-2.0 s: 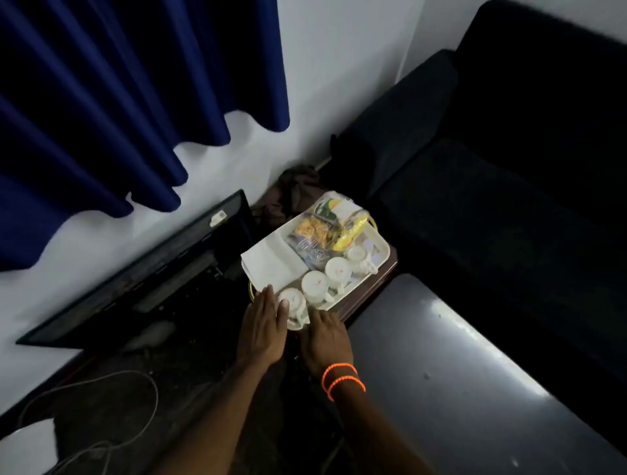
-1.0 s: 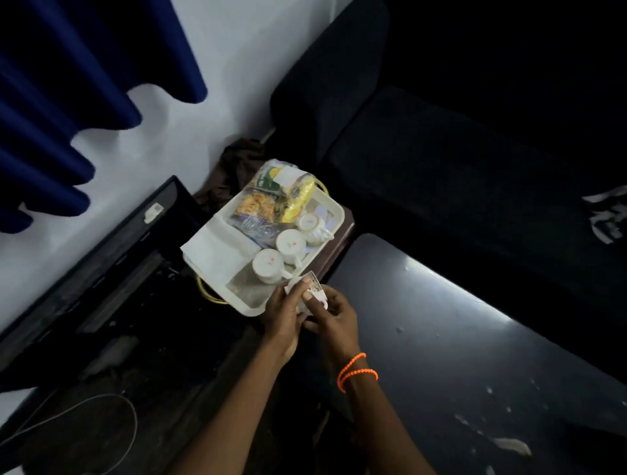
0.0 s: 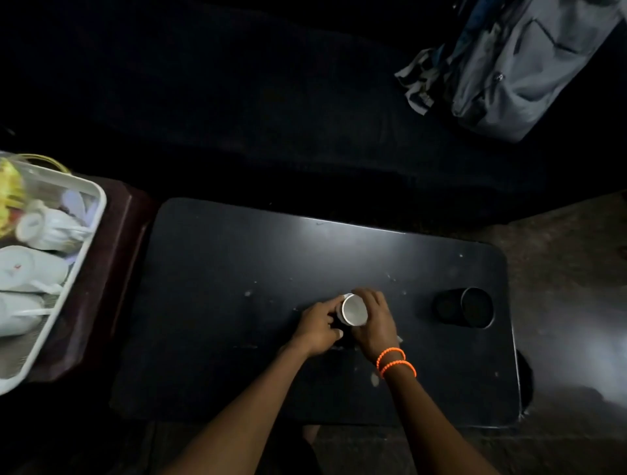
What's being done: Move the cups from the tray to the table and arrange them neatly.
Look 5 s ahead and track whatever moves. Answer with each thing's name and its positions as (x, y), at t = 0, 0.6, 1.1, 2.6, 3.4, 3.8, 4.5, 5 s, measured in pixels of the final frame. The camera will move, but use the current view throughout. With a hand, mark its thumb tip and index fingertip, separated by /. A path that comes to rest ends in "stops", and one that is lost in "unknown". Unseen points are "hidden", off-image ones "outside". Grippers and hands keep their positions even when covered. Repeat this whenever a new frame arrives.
plain white mug: (18, 313) (18, 313) outside (331, 337) stops
plain white mug: (29, 269) (29, 269) (29, 269) (29, 269) (29, 269) (17, 272) (232, 301) (293, 305)
left hand: (338, 334)/(346, 297) (132, 306)/(132, 292) outside (321, 359)/(317, 321) outside outside/(10, 273) (231, 313)/(217, 282) (282, 317)/(287, 286)
right hand: (350, 326)/(353, 297) (186, 305)/(199, 261) outside/(6, 302) (318, 360)/(339, 352) (49, 339)/(76, 303) (6, 306)/(26, 258) (216, 331)/(242, 296) (294, 327)/(302, 308)

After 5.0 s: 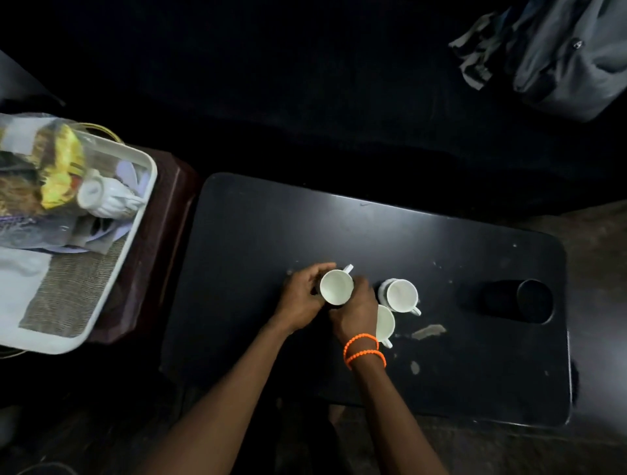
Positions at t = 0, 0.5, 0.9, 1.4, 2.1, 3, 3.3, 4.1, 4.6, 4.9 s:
plain white mug: (385, 323) (385, 323) (385, 323) (385, 323) (385, 323) (385, 323) (385, 323) (358, 327) (342, 357) (341, 369)
small white patterned cup: (108, 197) (108, 197) (101, 196) (121, 203) (347, 241) (361, 250) stops
left hand: (325, 298)/(331, 267) (151, 255)/(150, 234) (94, 216)/(99, 206) (94, 184)/(102, 192) (340, 230)/(350, 225) (333, 234)/(337, 236) (298, 292)/(298, 294) (348, 337)/(352, 313) (326, 371)/(334, 338) (326, 376)/(340, 349)
right hand: (338, 308)/(347, 291) (258, 274)/(270, 246) (102, 223)/(119, 181) (126, 213)/(129, 188) (336, 249)/(348, 231) (342, 254)/(369, 239) (400, 269)/(404, 277) (372, 347)/(371, 328) (354, 382)/(354, 361) (353, 394)/(354, 375)

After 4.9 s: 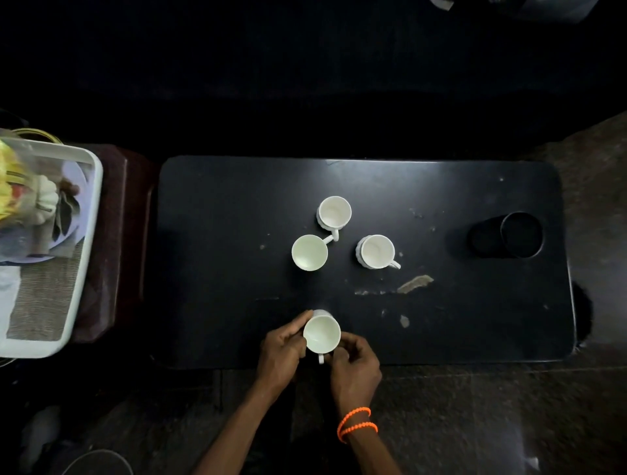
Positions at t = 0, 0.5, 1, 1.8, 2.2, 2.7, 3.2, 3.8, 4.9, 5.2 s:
small white patterned cup: (375, 252) (375, 252) (377, 253) (406, 333) stops
small white patterned cup: (334, 213) (334, 213) (334, 213) (334, 213) (334, 213) (334, 213) (334, 213) (334, 213) (398, 257) (395, 260)
left hand: (307, 342)/(317, 314) (329, 285)/(332, 269) (373, 266)/(377, 254) (399, 353)/(402, 318) (398, 358)/(406, 327) (287, 239)/(285, 220) (295, 257)/(305, 258) (303, 215)/(309, 224) (382, 241)/(392, 253) (379, 243)/(393, 256)
right hand: (337, 355)/(334, 337) (413, 288)/(411, 272) (377, 279)/(386, 239) (390, 358)/(414, 325) (391, 364)/(415, 330) (326, 280)/(335, 262) (324, 277)/(321, 247) (356, 236)/(361, 217) (384, 246)/(407, 264) (387, 248)/(409, 265)

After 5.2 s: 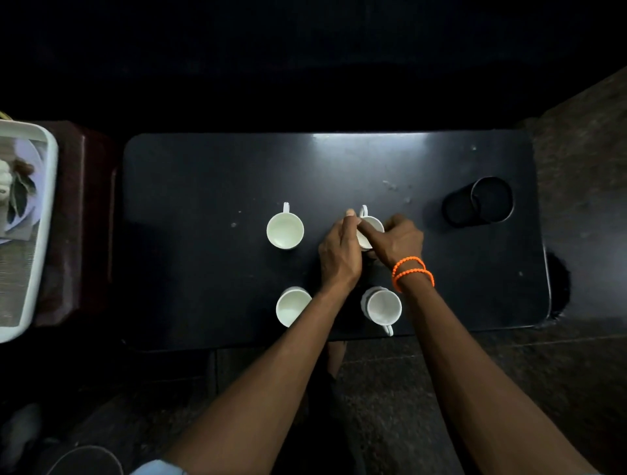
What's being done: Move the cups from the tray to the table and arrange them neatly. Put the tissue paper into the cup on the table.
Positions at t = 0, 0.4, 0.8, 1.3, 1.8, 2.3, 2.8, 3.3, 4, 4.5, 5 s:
white tissue paper: outside outside outside outside outside outside outside outside (156, 217) (353, 222) (526, 207)
left hand: (347, 211)/(364, 225) (348, 207)/(363, 223) (362, 274)/(367, 281) (368, 286)/(373, 290) (305, 262)/(321, 273) outside outside outside (116, 231)/(119, 224) (345, 235)/(343, 224) (522, 212)/(521, 196)
right hand: (358, 218)/(381, 235) (358, 222)/(376, 227) (378, 282)/(394, 278) (368, 306)/(385, 294) (338, 259)/(359, 253) (47, 260)/(66, 247) outside outside (170, 232)/(154, 213) (371, 242)/(367, 218) (557, 232)/(550, 206)

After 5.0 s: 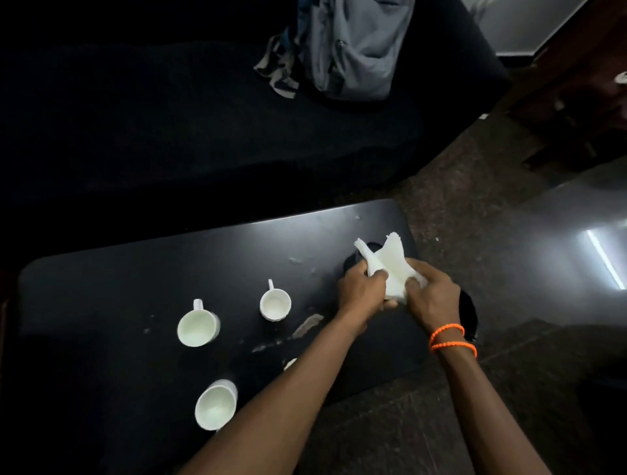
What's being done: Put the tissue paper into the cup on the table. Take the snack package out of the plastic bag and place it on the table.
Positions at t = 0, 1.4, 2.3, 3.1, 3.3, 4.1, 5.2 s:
white tissue paper: (390, 267) (379, 254) (375, 302) (369, 321) (366, 322) hidden hidden
black cup holder: (361, 259) (368, 260) (371, 309) (367, 327) (356, 327) hidden hidden
left hand: (382, 276)/(383, 261) (354, 257)/(365, 266) (346, 286)/(363, 299) (340, 309)/(349, 315) (319, 304)/(336, 317) outside outside
right hand: (412, 285)/(404, 265) (395, 252)/(395, 242) (399, 280)/(370, 296) (397, 297)/(373, 309) (392, 288)/(379, 293) outside outside

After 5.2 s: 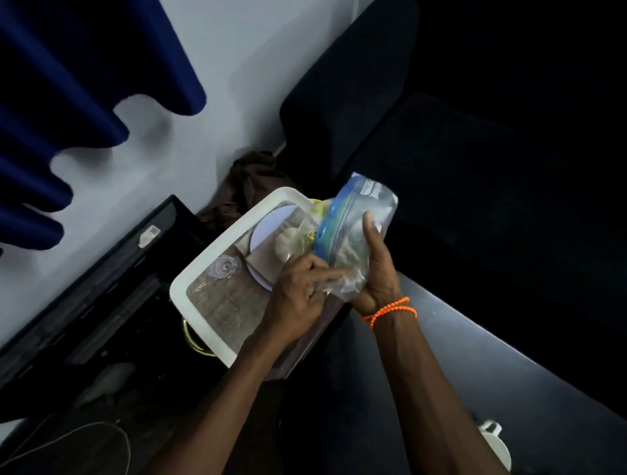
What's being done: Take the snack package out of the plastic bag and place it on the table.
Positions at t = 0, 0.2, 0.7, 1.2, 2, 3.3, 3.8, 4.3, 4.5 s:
clear plastic zip bag: (348, 235) (389, 259) (429, 364) (458, 360) (417, 365) (420, 379) (384, 342) (398, 362) (403, 359)
green snack packet: hidden hidden hidden (469, 344) (418, 333) (499, 405) stops
orange snack packet: hidden hidden hidden (438, 370) hidden hidden (562, 356) (447, 301) (417, 288)
yellow snack packet: (315, 223) (353, 244) (404, 331) hidden hidden (389, 338) (370, 329) (372, 337) (368, 339)
left hand: (320, 290)/(347, 267) (361, 314)/(375, 296) (419, 363)/(420, 363) (425, 336)/(428, 321) (378, 325)/(386, 317) (375, 327)/(382, 316) (337, 310)/(343, 303) (359, 334)/(363, 323) (361, 337)/(365, 323)
right hand: (361, 217)/(329, 222) (385, 275)/(367, 265) (429, 356)/(426, 349) (479, 371)/(476, 374) (408, 329)/(413, 330) (366, 351)/(377, 334) (551, 391)/(598, 392) (472, 358)/(474, 357) (375, 332)/(374, 322)

